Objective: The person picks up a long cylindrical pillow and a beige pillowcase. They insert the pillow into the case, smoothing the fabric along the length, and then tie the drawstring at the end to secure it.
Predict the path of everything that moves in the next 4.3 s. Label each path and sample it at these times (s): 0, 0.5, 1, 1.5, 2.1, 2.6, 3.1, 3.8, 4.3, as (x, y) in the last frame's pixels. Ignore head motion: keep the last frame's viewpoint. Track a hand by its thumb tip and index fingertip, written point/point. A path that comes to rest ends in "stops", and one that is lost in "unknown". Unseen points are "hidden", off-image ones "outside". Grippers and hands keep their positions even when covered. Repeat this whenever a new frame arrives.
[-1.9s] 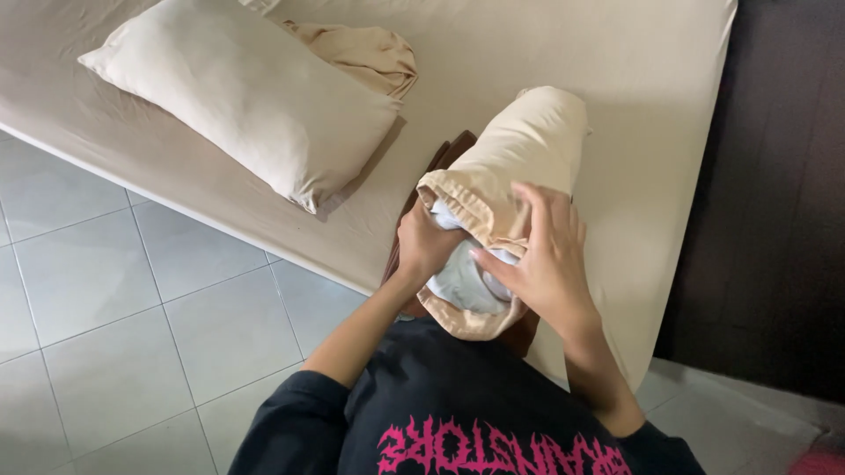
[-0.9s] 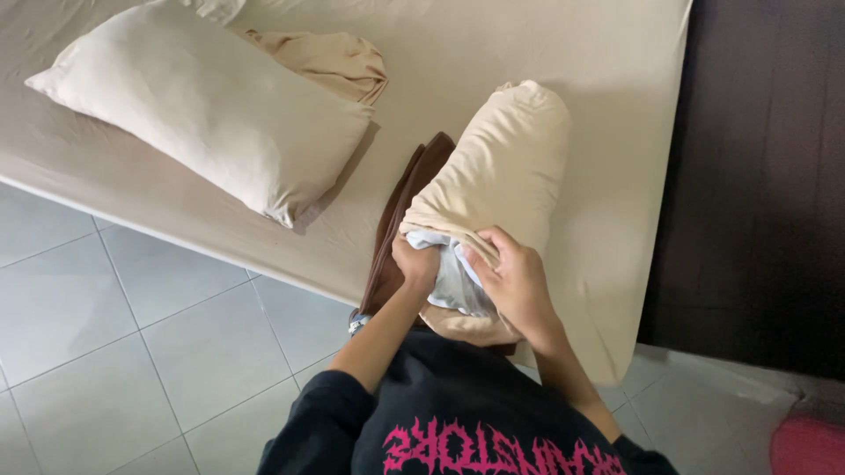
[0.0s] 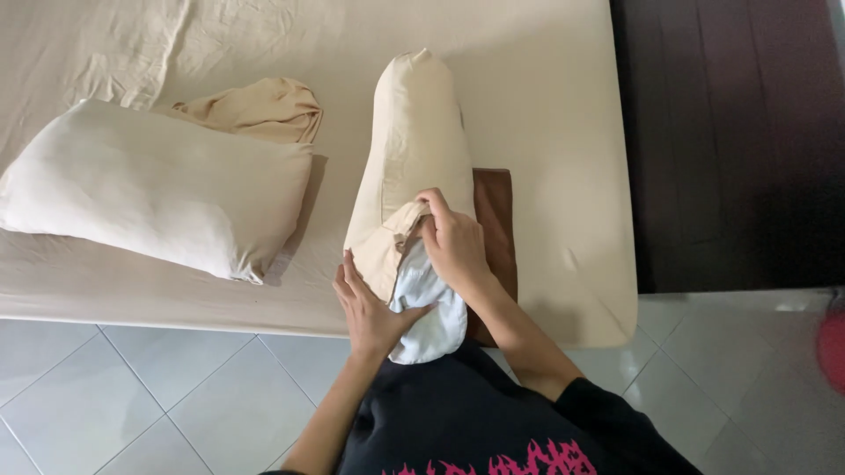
beige drawstring pillowcase: (417, 178) (430, 185) (423, 191) (393, 209) (396, 207) (381, 197) (404, 231) (428, 180) (413, 183)
white cylindrical pillow: (425, 297) (450, 299) (442, 291) (382, 301) (398, 332) (392, 332) (437, 316) (422, 249) (411, 265)
left hand: (433, 308)/(347, 249) (442, 301)/(390, 246) (396, 234)/(379, 232) (400, 227)/(352, 205) (417, 306)/(398, 242) (370, 266)/(379, 240) (433, 328)/(388, 275) (402, 210)/(385, 157) (395, 223)/(380, 169)
right hand: (431, 220)/(420, 203) (478, 237)/(463, 238) (469, 261)/(471, 234) (415, 313)/(437, 339) (383, 259)/(384, 249) (367, 219)/(371, 215) (576, 94)/(547, 98) (471, 242)/(499, 210) (442, 229)/(456, 205)

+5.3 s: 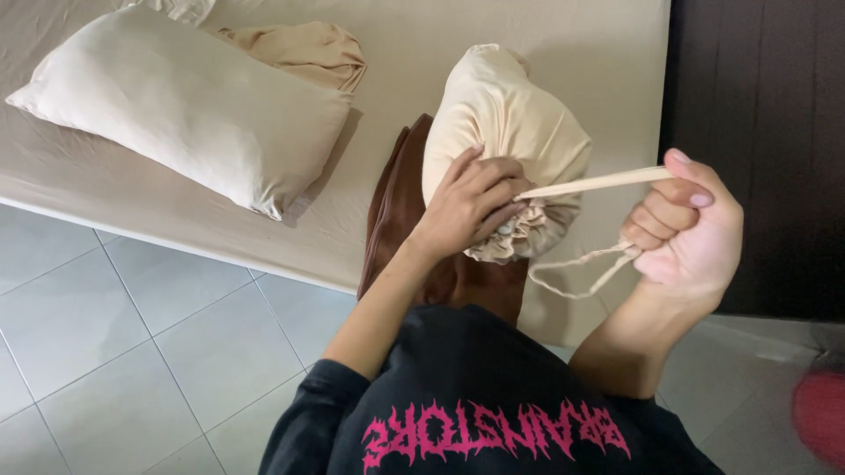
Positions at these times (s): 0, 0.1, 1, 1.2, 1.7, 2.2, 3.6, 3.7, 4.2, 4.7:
beige drawstring pillowcase: (502, 139) (512, 147) (502, 149) (508, 116) (511, 123) (524, 118) (479, 140) (481, 139) (470, 130) (459, 130)
left hand: (521, 209)/(525, 184) (517, 225)/(540, 197) (549, 226)/(546, 229) (528, 179)/(538, 165) (523, 176)/(534, 165) (559, 193)/(562, 176) (453, 175)/(469, 196) (454, 174)/(474, 196) (449, 142)/(477, 148) (489, 181)/(486, 172)
right hand: (679, 160)/(709, 206) (689, 157)/(710, 204) (641, 165)/(670, 216) (679, 209)/(706, 269) (516, 189)/(528, 191) (548, 203)/(547, 243) (532, 202)/(514, 229) (534, 206)/(514, 235) (511, 154)/(493, 178) (447, 180)/(447, 180)

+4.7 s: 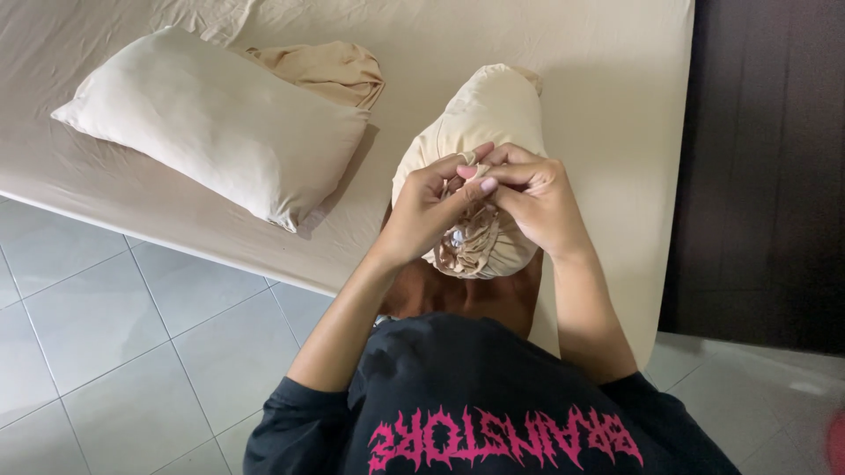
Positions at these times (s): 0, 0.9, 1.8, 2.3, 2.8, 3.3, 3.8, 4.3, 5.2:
beige drawstring pillowcase: (475, 139) (482, 135) (474, 144) (482, 146) (474, 150) (437, 183) (446, 138) (499, 137) (539, 133)
left hand: (502, 188)/(500, 180) (496, 158)/(516, 142) (471, 153)/(493, 130) (483, 195)/(499, 166) (472, 197)/(475, 193) (401, 209)/(406, 237) (445, 204)/(424, 159) (518, 147)/(520, 144) (564, 201)/(539, 169)
right hand: (463, 186)/(462, 186) (477, 179)/(476, 178) (459, 198)/(460, 197) (493, 172)/(484, 166) (504, 180)/(494, 188) (486, 191)/(497, 180) (472, 167)/(460, 174) (651, 215)/(688, 185) (541, 206)/(552, 196)

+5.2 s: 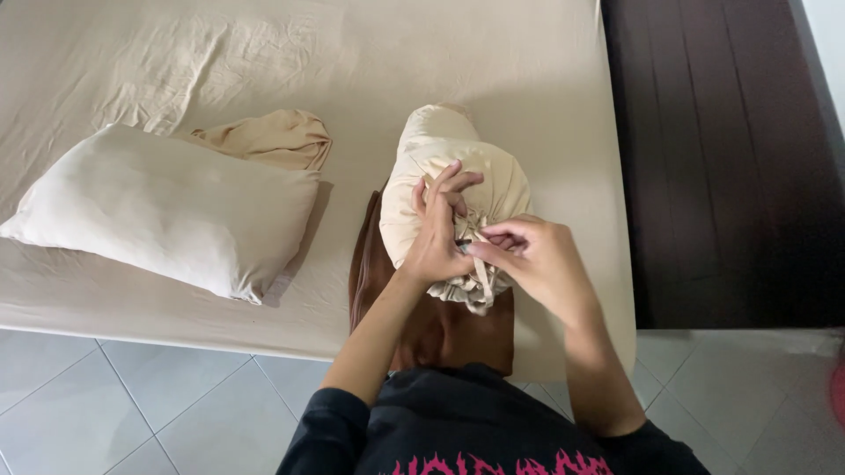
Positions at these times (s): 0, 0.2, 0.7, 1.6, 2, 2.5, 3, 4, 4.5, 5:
beige drawstring pillowcase: (456, 182) (452, 179) (427, 194) (448, 189) (443, 186) (435, 185) (431, 186) (436, 183) (434, 175) (442, 178)
left hand: (495, 241)/(464, 214) (489, 254)/(458, 223) (458, 243)/(443, 258) (446, 172)/(466, 179) (459, 185)/(487, 173) (482, 191)/(478, 194) (498, 210)/(485, 200) (460, 155)/(476, 194) (492, 216)/(504, 172) (481, 229)/(463, 181)
right hand: (468, 252)/(481, 239) (485, 226)/(481, 235) (467, 220)/(467, 240) (515, 208)/(499, 212) (500, 195)/(496, 179) (463, 202)/(463, 189) (472, 199)/(455, 202) (479, 184)/(468, 186) (481, 212)/(480, 212) (492, 205)/(486, 193)

